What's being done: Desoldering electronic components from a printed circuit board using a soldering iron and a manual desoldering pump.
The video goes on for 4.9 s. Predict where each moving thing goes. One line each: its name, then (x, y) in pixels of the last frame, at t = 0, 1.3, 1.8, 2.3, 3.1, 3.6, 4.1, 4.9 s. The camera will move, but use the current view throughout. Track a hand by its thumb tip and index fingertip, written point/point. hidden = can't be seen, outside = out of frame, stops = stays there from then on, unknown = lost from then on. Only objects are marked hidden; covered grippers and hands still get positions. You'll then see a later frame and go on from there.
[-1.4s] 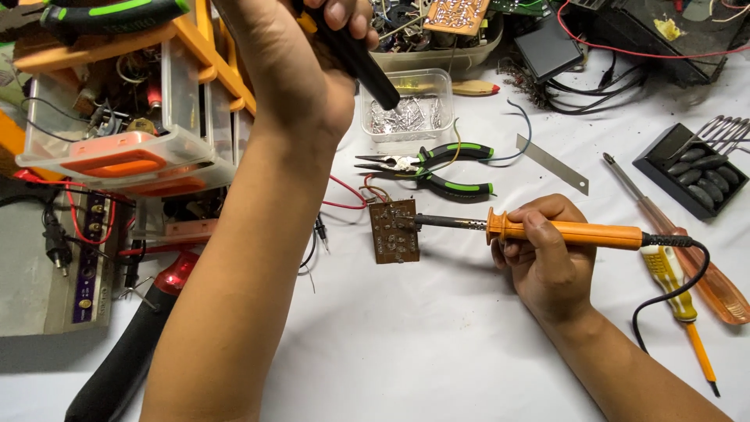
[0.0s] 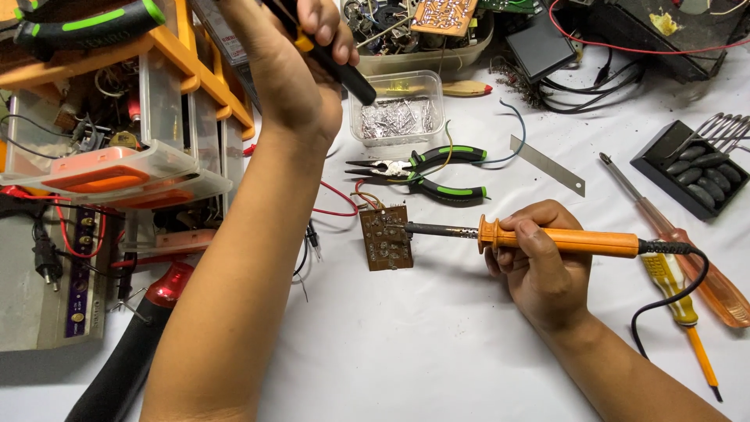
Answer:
black and yellow desoldering pump: (319, 47) (219, 156) (251, 219) (247, 217) (258, 212) (263, 210) (261, 209) (268, 215)
left hand: outside/(305, 29) (218, 172)/(183, 93) (260, 240)/(258, 182) (254, 239)/(256, 185) (265, 233)/(263, 180) (272, 230)/(271, 177) (268, 230)/(269, 178) (277, 232)/(279, 185)

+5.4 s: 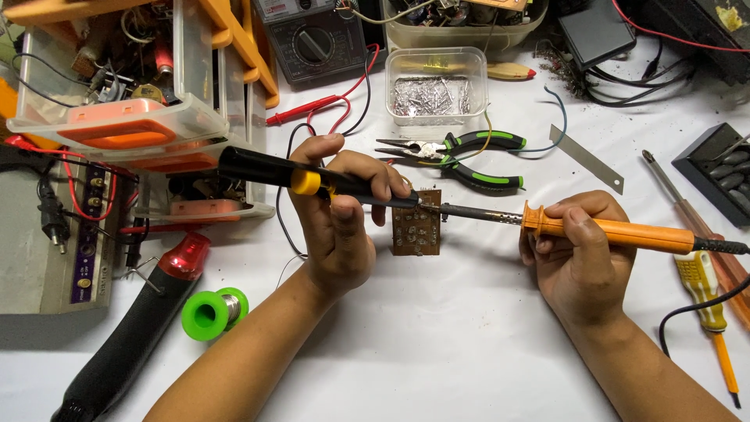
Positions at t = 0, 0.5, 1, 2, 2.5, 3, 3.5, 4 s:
black and yellow desoldering pump: (326, 183) (329, 184) (333, 185) (325, 188) (275, 83) outside outside outside
left hand: (340, 204)/(340, 150) (344, 206)/(342, 152) (350, 210)/(347, 154) (342, 209)/(342, 169) (298, 91)/(279, 53) outside outside outside

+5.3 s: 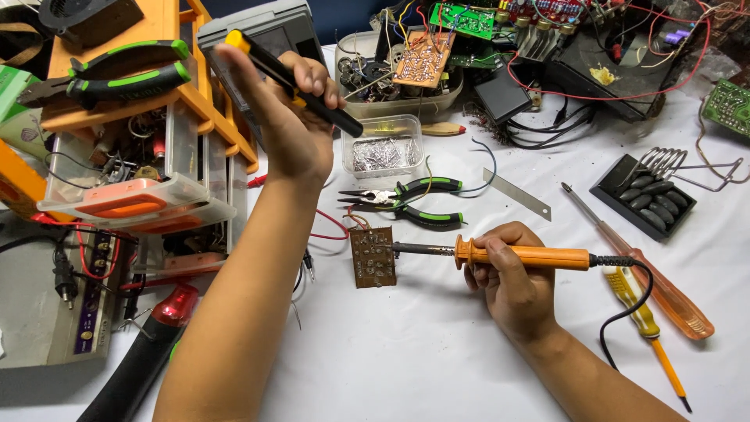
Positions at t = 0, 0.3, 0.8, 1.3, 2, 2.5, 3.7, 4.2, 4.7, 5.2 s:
black and yellow desoldering pump: (299, 87) (302, 86) (317, 72) (324, 74) (318, 92) (305, 86) (299, 98) (294, 93) (287, 86) (283, 88)
left hand: (223, 63)/(305, 91) (264, 63)/(305, 87) (334, 66)/(338, 61) (344, 70)/(337, 53) (260, 58)/(326, 100) (284, 73)/(314, 88) (222, 63)/(299, 99) (265, 72)/(289, 81) (253, 57)/(265, 55) (229, 51)/(270, 41)

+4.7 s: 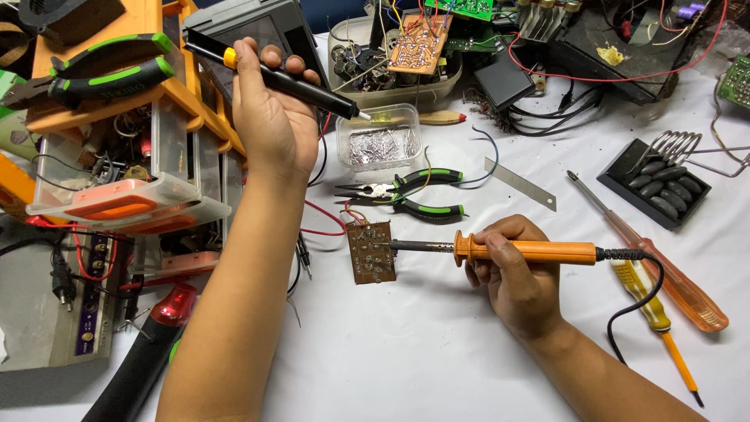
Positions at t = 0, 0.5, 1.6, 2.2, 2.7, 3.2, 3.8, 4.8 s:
black and yellow desoldering pump: (275, 79) (269, 81) (185, 286) (250, 251) (192, 246) (233, 265) (246, 266) (258, 260)
orange soldering iron: (496, 249) (497, 250) (504, 241) (504, 241) (510, 234) (488, 246) (491, 243) (477, 241)
left hand: (238, 49)/(250, 47) (209, 43)/(253, 32) (192, 297)/(199, 270) (271, 280)/(278, 262) (179, 275)/(218, 230) (230, 292)/(257, 247) (248, 290)/(270, 248) (258, 284)/(282, 247)
right hand: (494, 237)/(483, 245) (494, 239)/(483, 247) (504, 231)/(493, 234) (507, 229)/(495, 231) (514, 217)/(500, 220) (486, 232)/(473, 238) (488, 231)/(477, 233) (475, 231)/(465, 233)

